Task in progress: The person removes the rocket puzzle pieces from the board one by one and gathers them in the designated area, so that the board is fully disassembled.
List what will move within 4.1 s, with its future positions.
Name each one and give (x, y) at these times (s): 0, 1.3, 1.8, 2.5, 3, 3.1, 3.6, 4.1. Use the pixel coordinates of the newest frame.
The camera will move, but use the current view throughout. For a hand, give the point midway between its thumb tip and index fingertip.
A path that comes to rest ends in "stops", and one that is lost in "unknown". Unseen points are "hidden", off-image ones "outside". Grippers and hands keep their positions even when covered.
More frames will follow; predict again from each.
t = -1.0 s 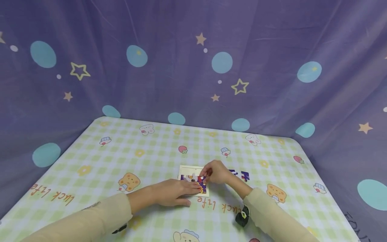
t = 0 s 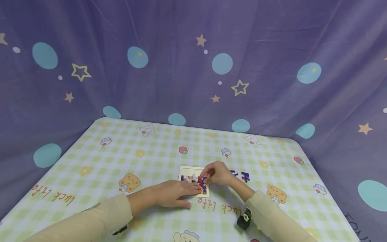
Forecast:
red and purple puzzle piece: (202, 181) (202, 180) (210, 178) (231, 183) (246, 185) stops
right hand: (199, 180) (197, 179) (206, 175) (226, 180) (239, 182) (241, 183) stops

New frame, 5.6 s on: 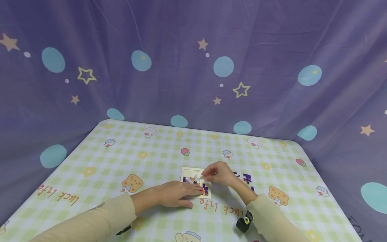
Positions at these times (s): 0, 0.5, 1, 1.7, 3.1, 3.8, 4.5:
white and orange puzzle piece: (195, 179) (195, 179) (195, 179) (196, 181) (195, 180) (196, 179) (205, 182)
left hand: (194, 199) (195, 199) (195, 197) (185, 197) stops

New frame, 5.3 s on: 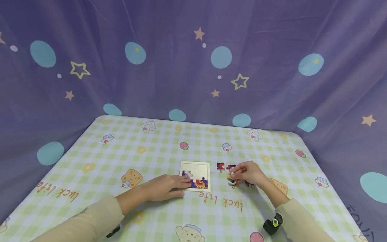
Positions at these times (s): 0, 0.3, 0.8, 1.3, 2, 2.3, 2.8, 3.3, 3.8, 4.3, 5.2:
purple and white puzzle piece: (186, 173) (186, 173) (186, 173) (186, 173) (186, 173) (186, 173) (186, 173) (186, 174) (186, 174) (186, 173) (194, 169)
right hand: (227, 175) (230, 176) (230, 175) (230, 173) (206, 171) (193, 174) (186, 177) (187, 177) (187, 177) (185, 174) (193, 166)

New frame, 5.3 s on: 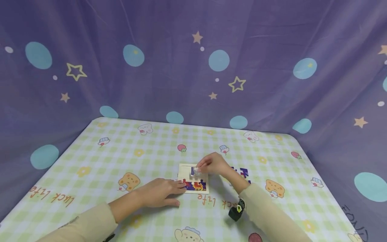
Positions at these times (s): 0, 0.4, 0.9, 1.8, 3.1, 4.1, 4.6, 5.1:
purple and white puzzle piece: (195, 171) (203, 175) (212, 177) (220, 181) hidden hidden hidden hidden
right hand: (193, 169) (202, 172) (210, 174) (217, 178) (195, 184) stops

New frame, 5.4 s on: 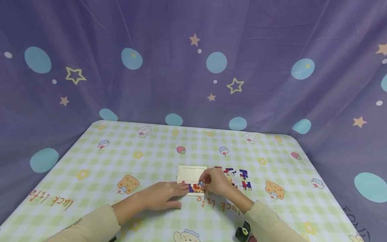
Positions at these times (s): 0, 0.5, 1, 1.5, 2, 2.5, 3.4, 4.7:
purple and orange puzzle piece: (200, 188) (199, 187) (198, 188) (198, 187) (211, 188) (228, 191) (250, 198) (250, 197)
right hand: (196, 185) (195, 183) (194, 183) (194, 183) (206, 182) (223, 187) (244, 194) (224, 178)

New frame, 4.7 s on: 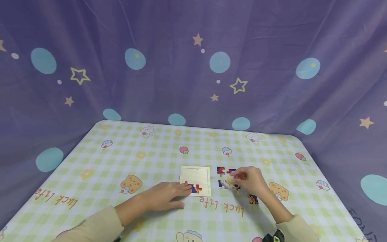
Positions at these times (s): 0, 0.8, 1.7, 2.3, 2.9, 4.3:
left hand: (185, 199) (184, 198) (184, 197) (178, 198) stops
right hand: (227, 178) (198, 183) (193, 189) stops

